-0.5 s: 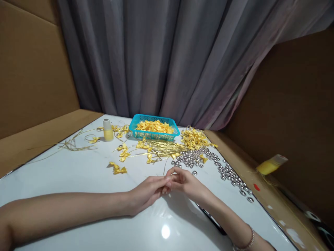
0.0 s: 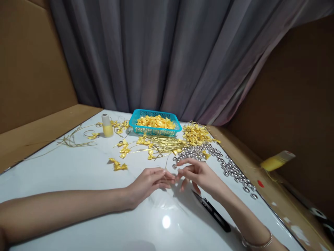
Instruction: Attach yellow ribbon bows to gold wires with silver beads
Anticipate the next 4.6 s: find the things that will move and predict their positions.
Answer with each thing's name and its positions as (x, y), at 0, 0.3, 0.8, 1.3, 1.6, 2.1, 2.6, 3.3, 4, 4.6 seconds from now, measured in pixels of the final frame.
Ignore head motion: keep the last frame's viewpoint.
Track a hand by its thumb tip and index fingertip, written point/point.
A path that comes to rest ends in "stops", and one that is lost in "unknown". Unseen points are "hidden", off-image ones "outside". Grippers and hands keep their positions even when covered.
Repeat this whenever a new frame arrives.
thin gold wire: (175, 178) (171, 185) (169, 184) (165, 185) (164, 185) (165, 184) (168, 184) (166, 184) (167, 181) (166, 179)
left hand: (169, 170)/(175, 178) (174, 185)/(174, 198) (173, 189)/(177, 197) (172, 175)/(171, 182) (172, 174)/(169, 178) (172, 172)/(174, 181) (173, 180)/(172, 190) (174, 177)/(172, 184) (172, 175)/(172, 182) (171, 175)/(169, 186)
right hand: (177, 169)/(176, 166) (175, 180)/(163, 166) (175, 173)/(170, 176) (179, 171)/(172, 177) (175, 173)/(172, 179) (175, 174)/(177, 186) (175, 175)/(176, 186) (169, 178)/(169, 184) (176, 177)/(172, 180) (176, 177)/(171, 179)

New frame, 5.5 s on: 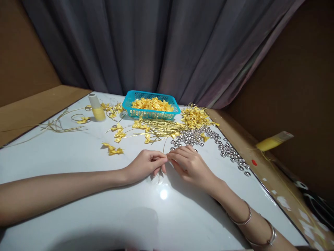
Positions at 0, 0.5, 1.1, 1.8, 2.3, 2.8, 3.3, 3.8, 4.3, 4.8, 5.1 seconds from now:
thin gold wire: (163, 161) (166, 162) (168, 160) (167, 162) (167, 162) (165, 162) (163, 160) (170, 154) (182, 146) (183, 147) (182, 149)
left hand: (168, 159)/(166, 170) (169, 161)/(170, 167) (169, 160)/(169, 166) (170, 160)/(169, 166) (169, 159)/(169, 166) (169, 157)/(168, 164) (167, 154)/(165, 161) (174, 150)/(169, 158) (183, 144)/(180, 152) (183, 148)/(187, 154) (181, 151)/(185, 152)
right hand: (173, 159)/(165, 159) (173, 161)/(170, 163) (177, 157)/(170, 151) (181, 156)/(170, 148) (175, 159)/(167, 149) (173, 164)/(166, 148) (176, 156)/(173, 162) (182, 149)/(180, 156) (188, 145)/(185, 153) (187, 146)/(186, 153) (187, 150)/(186, 156)

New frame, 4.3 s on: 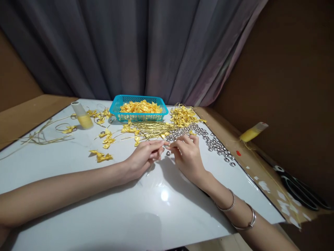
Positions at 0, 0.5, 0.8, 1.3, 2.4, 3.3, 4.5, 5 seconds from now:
thin gold wire: (167, 145) (168, 145) (168, 148) (167, 150) (166, 152) (165, 153) (163, 151) (163, 151)
left hand: (167, 143)/(165, 151) (168, 147)/(172, 152) (167, 150)/(171, 150) (168, 151)/(166, 157) (166, 150)/(166, 154) (164, 150)/(165, 154) (166, 150)/(164, 158) (164, 149)/(164, 158)
right hand: (172, 143)/(171, 151) (172, 144)/(172, 152) (173, 148)/(172, 154) (170, 145)/(172, 153) (171, 151)/(169, 155) (170, 152)/(168, 156) (166, 152)/(164, 155) (166, 152)/(163, 156)

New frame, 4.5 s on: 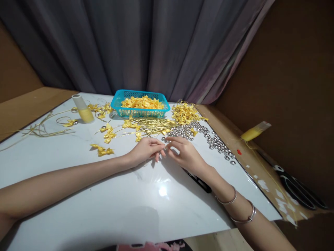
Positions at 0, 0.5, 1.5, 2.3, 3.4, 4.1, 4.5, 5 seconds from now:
left hand: (167, 146)/(166, 153) (166, 145)/(165, 154) (164, 150)/(165, 145) (165, 150)/(163, 149) (164, 151)/(161, 152) (164, 149)/(163, 151) (164, 149)/(165, 152) (164, 147)/(166, 151)

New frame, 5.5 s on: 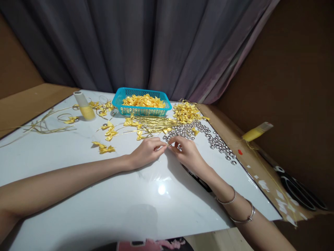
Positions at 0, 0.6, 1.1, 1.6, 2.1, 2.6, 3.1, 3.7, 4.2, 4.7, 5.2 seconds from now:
left hand: (165, 145)/(168, 150) (165, 147)/(166, 152) (166, 146)/(167, 151) (166, 146)/(167, 150) (165, 146)/(166, 153) (166, 146)/(168, 150) (166, 146)/(168, 149) (166, 146)/(168, 149) (164, 144)/(164, 149) (165, 141)/(164, 145) (168, 122)/(165, 129)
right hand: (171, 146)/(168, 146) (172, 147)/(166, 149) (177, 148)/(169, 149) (180, 149)/(173, 152) (171, 148)/(165, 150) (176, 151)/(170, 157) (178, 153)/(169, 149) (172, 149)/(170, 154) (177, 150)/(172, 155) (172, 152)/(173, 155) (160, 144)/(143, 163)

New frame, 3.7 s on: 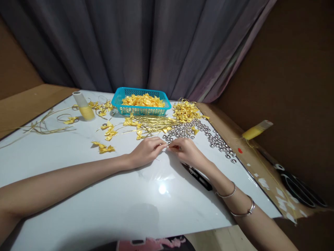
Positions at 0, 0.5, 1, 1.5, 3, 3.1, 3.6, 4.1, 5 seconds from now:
thin gold wire: (168, 146) (168, 148) (169, 147) (163, 142) (175, 133) (176, 131) (196, 112) (156, 108) (157, 160)
yellow ribbon bow: (107, 125) (107, 125) (107, 125) (107, 125) (107, 125) (107, 125) (110, 125) (121, 125) (155, 145)
left hand: (165, 145)/(167, 149) (164, 143)/(164, 149) (164, 140)/(164, 145) (167, 122)/(165, 128) (106, 123)/(107, 126) (100, 121)/(99, 125) (108, 126)/(107, 126) (123, 125)/(123, 128) (151, 141)/(153, 142)
right hand: (172, 148)/(170, 153) (177, 149)/(172, 155) (172, 152)/(173, 154) (160, 144)/(143, 162) (178, 127)/(176, 130) (178, 126)/(175, 129) (203, 107)/(197, 113) (171, 110)/(169, 110) (157, 144)/(160, 153)

